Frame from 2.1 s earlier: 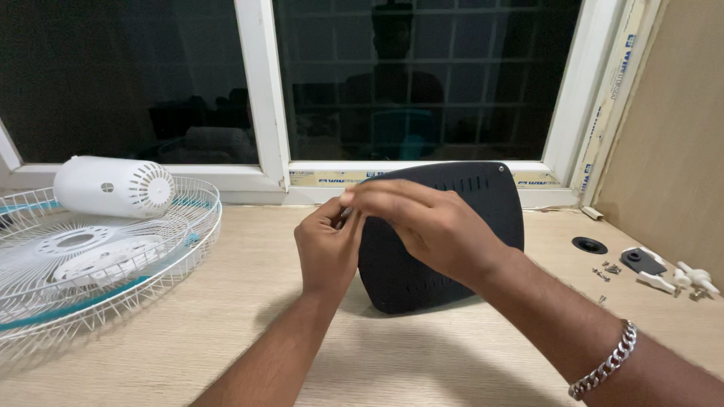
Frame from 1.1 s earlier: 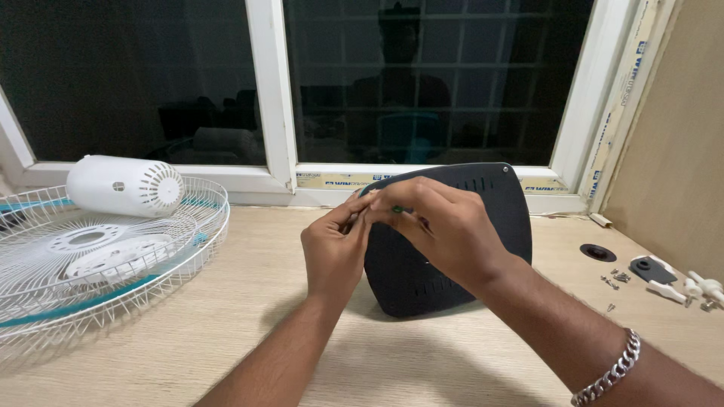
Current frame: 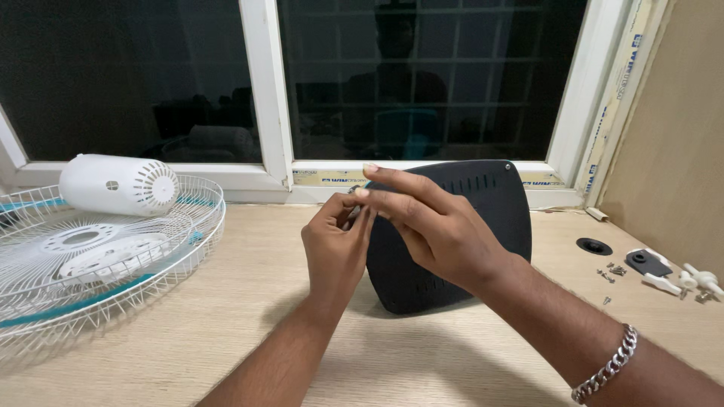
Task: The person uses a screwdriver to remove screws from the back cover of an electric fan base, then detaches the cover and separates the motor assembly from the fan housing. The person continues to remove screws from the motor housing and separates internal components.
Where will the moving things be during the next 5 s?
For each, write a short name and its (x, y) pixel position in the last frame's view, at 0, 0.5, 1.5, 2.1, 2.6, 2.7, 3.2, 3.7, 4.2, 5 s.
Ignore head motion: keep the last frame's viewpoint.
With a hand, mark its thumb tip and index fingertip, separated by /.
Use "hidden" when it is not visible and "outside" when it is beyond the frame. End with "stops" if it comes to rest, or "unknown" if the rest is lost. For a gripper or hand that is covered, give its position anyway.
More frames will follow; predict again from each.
turquoise fan base with black bottom cover: (449, 239) (452, 241) (449, 235) (448, 233) (446, 233) (446, 234) (441, 234) (423, 193) (413, 180) (430, 189)
green screwdriver: hidden hidden (509, 174) (593, 241) (643, 281) (644, 283) (617, 293) (545, 284) (496, 268) (487, 281)
small silver screw: (606, 301) (606, 301) (606, 301) (606, 301) hidden hidden hidden hidden hidden (465, 269)
left hand: (374, 202)/(374, 206) (380, 205)/(379, 197) (385, 204)/(353, 186) (399, 238)/(381, 247) (407, 249)/(385, 252) (403, 245)/(386, 254) (396, 238)/(381, 244) (385, 221)/(382, 230) (400, 217)/(414, 223) (409, 228)/(412, 234)
right hand: (384, 216)/(365, 199) (386, 205)/(385, 192) (504, 177)/(517, 157) (682, 200)/(683, 161) (608, 312)/(602, 294) (604, 312)/(605, 298) (592, 301)/(601, 311) (509, 283)/(512, 296) (454, 235)/(439, 232) (445, 266)/(439, 273)

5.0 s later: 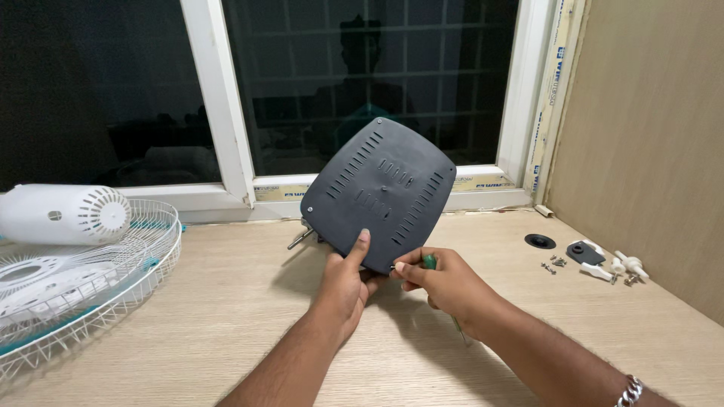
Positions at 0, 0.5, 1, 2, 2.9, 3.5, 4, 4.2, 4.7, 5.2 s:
turquoise fan base with black bottom cover: (379, 193) (386, 194) (386, 192) (421, 199) (383, 184) (402, 193) stops
green screwdriver: (437, 277) (423, 264) (419, 266) (408, 271) (436, 236) (423, 236) (418, 242) (416, 242) (409, 244) (391, 246)
small silver screw: (393, 267) (389, 269) (369, 263) stops
left hand: (360, 233)/(367, 238) (366, 235)/(367, 244) (362, 228)/(363, 234) (370, 235)/(366, 228) (351, 228)/(350, 227) (368, 236)/(365, 234) stops
right hand: (398, 266)/(394, 274) (393, 268)/(399, 276) (404, 246)/(407, 263) (385, 278)/(386, 264) (459, 200)/(430, 230) (424, 239)/(414, 234) (416, 246)/(406, 244) (415, 248)/(405, 242) (402, 254)/(392, 238) (409, 248)/(387, 209)

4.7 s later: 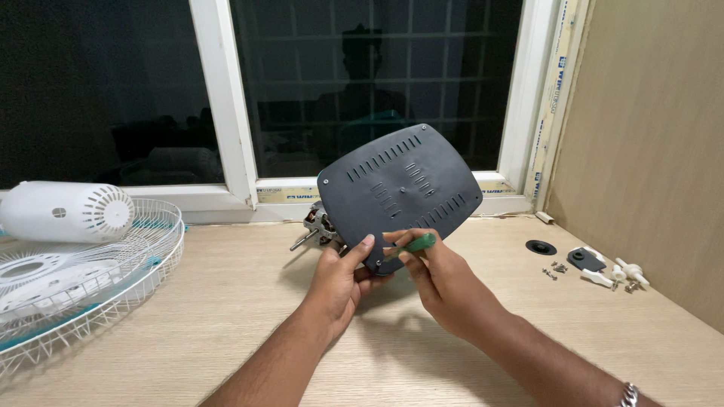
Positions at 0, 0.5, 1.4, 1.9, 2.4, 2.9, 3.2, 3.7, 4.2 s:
turquoise fan base with black bottom cover: (399, 194) (401, 195) (404, 198) (403, 197) (402, 196) (404, 197) (400, 197) (399, 200) (414, 217)
green screwdriver: (412, 246) (394, 248) (395, 250) (391, 259) (396, 256) (397, 259) (394, 257) (414, 268) (396, 288)
small silver screw: (378, 262) (379, 263) (381, 264) (378, 263) (377, 262) (380, 263) (376, 262) (378, 268) (382, 280)
left hand: (368, 236)/(369, 236) (369, 237)/(365, 235) (372, 237)/(364, 236) (369, 236)/(365, 234) (368, 236)/(363, 235) (371, 238)/(366, 235) (367, 238)/(363, 237) (367, 241)/(364, 240) (381, 255)/(366, 246)
right hand: (404, 256)/(395, 240) (412, 251)/(391, 211) (406, 254)/(394, 223) (401, 261)/(383, 234) (397, 266)/(387, 233) (399, 272)/(386, 232) (399, 269)/(385, 237) (400, 282)/(429, 274) (407, 301)/(417, 319)

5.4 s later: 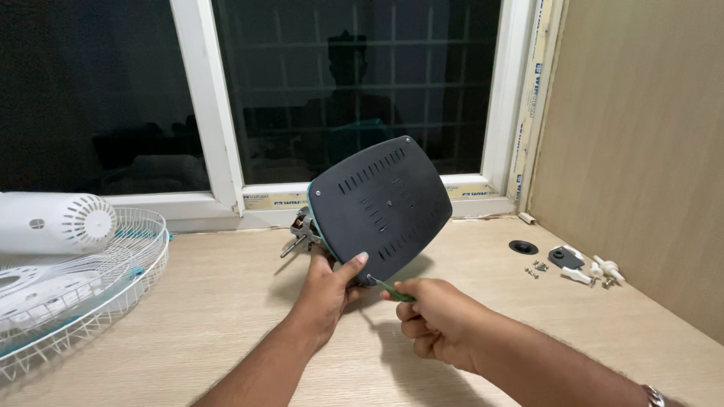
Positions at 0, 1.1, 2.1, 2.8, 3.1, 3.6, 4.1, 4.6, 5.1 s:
turquoise fan base with black bottom cover: (382, 207) (392, 219) (396, 222) (398, 226) (401, 225) (404, 231) (391, 238) (368, 242) (367, 243)
green screwdriver: (397, 294) (384, 290) (382, 293) (371, 293) (410, 317) (409, 289) (516, 274) (543, 308) (540, 304)
small silver screw: (369, 276) (366, 285) (367, 285) (359, 289) (360, 289) (348, 289) stops
left hand: (363, 254)/(347, 239) (365, 262)/(345, 243) (370, 261)/(350, 244) (365, 265)/(344, 242) (364, 266)/(345, 244) (361, 259)/(349, 246) (341, 254)/(334, 248) (313, 256)/(312, 251) (315, 249)/(306, 242)
right hand: (403, 288)/(387, 301) (388, 287)/(378, 307) (391, 302)/(398, 316) (379, 292)/(376, 312) (378, 291)/(377, 294) (398, 270)/(388, 285) (496, 256)/(504, 241) (522, 295)/(529, 286) (485, 248)/(485, 240)

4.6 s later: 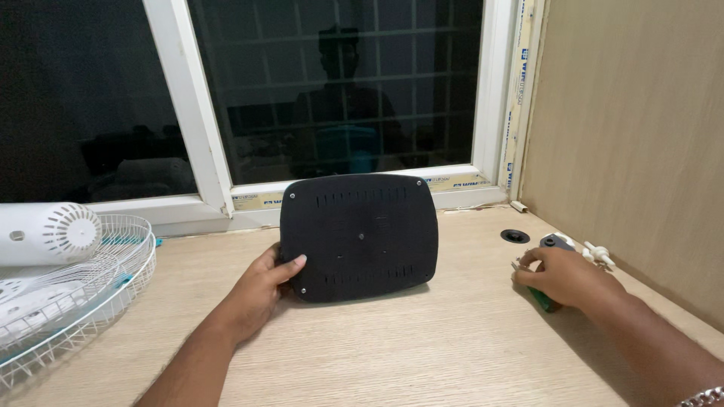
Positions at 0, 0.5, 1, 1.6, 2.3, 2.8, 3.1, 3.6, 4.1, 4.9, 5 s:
turquoise fan base with black bottom cover: (360, 237) (359, 239) (318, 260) (278, 278) (238, 276) (230, 258) (243, 243) (243, 233) (191, 251) (209, 277) (213, 271)
metal fan motor: (289, 226) (289, 226) (289, 226) (289, 226) (289, 226) (289, 226) (312, 192) (342, 183) (398, 228) (436, 253) (436, 253)
left hand: (304, 255)/(304, 250) (306, 248)/(298, 241) (241, 231)/(261, 232) (248, 216)/(234, 177) (229, 284)/(261, 237) (344, 279)/(355, 246) (357, 275)/(357, 231) (362, 274)/(361, 233) (316, 297)/(322, 249) (299, 279)/(279, 289) (284, 277)/(275, 290)
right hand: (517, 282)/(524, 273) (477, 238)/(478, 229) (390, 311)/(394, 263) (367, 262)/(360, 237) (343, 256)/(350, 247) (372, 221)/(370, 200) (356, 200)/(357, 171) (358, 184)/(375, 175) (404, 220)/(425, 219) (372, 333)/(370, 296) (363, 332)/(363, 307)

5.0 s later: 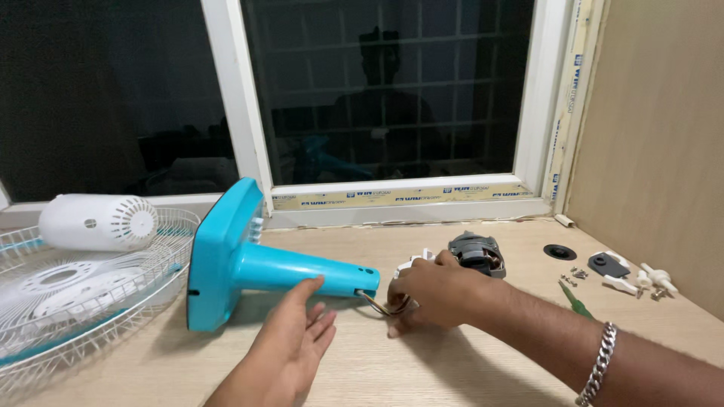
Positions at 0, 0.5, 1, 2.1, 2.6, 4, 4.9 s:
turquoise fan base with black bottom cover: (253, 265) (234, 256) (245, 251) (251, 247) (254, 257) (275, 261) (266, 247)
metal fan motor: (476, 257) (476, 257) (476, 257) (476, 257) (476, 257) (476, 257) (461, 273)
left hand: (319, 275)/(307, 287) (297, 240)/(297, 251) (306, 242)/(308, 248) (317, 248)/(312, 250) (319, 248)/(313, 256) (337, 255)/(340, 270) (311, 250)/(322, 277)
right hand: (395, 334)/(394, 311) (373, 298)/(386, 287) (379, 276)/(393, 286) (399, 282)/(405, 283) (397, 273)/(403, 273) (461, 235)/(468, 220) (448, 290)/(473, 238)

